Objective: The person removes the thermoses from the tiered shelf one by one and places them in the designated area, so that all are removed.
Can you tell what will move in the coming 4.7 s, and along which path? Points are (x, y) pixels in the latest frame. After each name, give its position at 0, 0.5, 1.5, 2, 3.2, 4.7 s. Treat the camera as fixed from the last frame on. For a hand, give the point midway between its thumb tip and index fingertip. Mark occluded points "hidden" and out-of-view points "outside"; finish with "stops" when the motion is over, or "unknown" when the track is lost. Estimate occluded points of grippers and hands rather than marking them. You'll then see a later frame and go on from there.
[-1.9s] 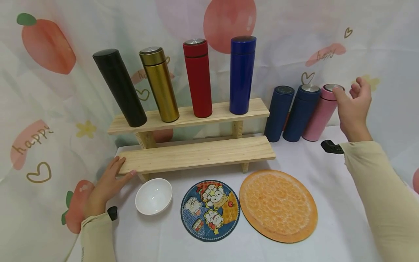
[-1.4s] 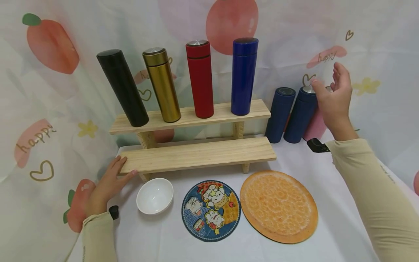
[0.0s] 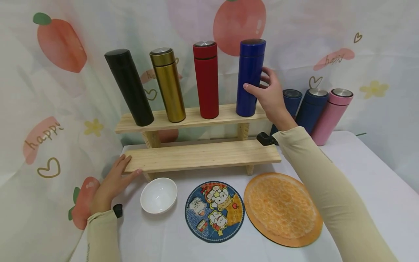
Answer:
glossy royal blue thermos: (249, 79) (250, 78) (271, 79) (293, 85) (303, 113) (295, 131)
right hand: (261, 75) (259, 76) (276, 80) (298, 86) (309, 112) (302, 129)

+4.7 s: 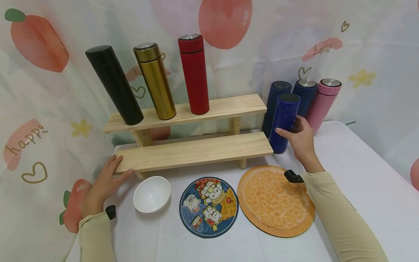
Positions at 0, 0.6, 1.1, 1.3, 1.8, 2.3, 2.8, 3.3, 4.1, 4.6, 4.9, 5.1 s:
right hand: (292, 121) (294, 122) (292, 122) (295, 120) (309, 104) (295, 93) (257, 89) (232, 84) (209, 79) (202, 77) (203, 77) (206, 79)

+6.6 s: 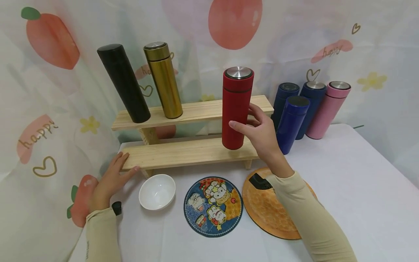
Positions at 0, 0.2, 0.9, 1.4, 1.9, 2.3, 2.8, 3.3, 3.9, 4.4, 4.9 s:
red thermos: (236, 108) (244, 110) (268, 109) (299, 101) (325, 99) (335, 103) (329, 114) (319, 120) (314, 123) stops
right hand: (244, 112) (252, 113) (273, 112) (301, 104) (326, 102) (338, 104) (333, 113) (324, 120) (319, 123) (319, 124) (332, 115)

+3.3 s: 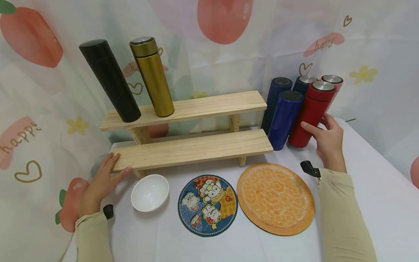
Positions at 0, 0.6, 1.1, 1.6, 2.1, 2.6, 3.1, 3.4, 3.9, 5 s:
red thermos: (311, 115) (306, 119) (307, 118) (306, 119) (302, 116) stops
right hand: (317, 115) (312, 118) (312, 119) (325, 109) (347, 93) (319, 89) (281, 98) (255, 108) (219, 114) (172, 91)

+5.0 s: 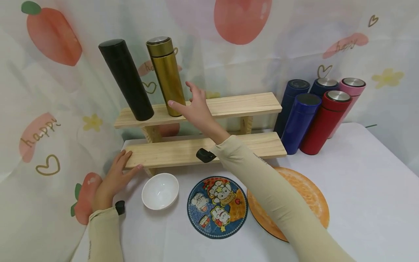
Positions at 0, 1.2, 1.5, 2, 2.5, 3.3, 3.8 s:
gold thermos: (168, 76) (169, 77) (171, 77) (177, 77) (188, 83) (224, 100) (245, 104)
right hand: (186, 91) (180, 86) (182, 86) (187, 87) (200, 94) (233, 109) (252, 112)

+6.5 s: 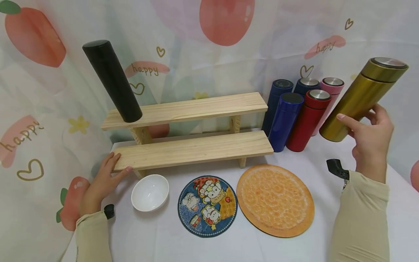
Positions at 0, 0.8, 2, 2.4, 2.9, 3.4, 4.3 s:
gold thermos: (360, 100) (351, 111) (332, 117) stops
right hand: (357, 105) (350, 115) (332, 120) (331, 121) (330, 122) (360, 109) (331, 89)

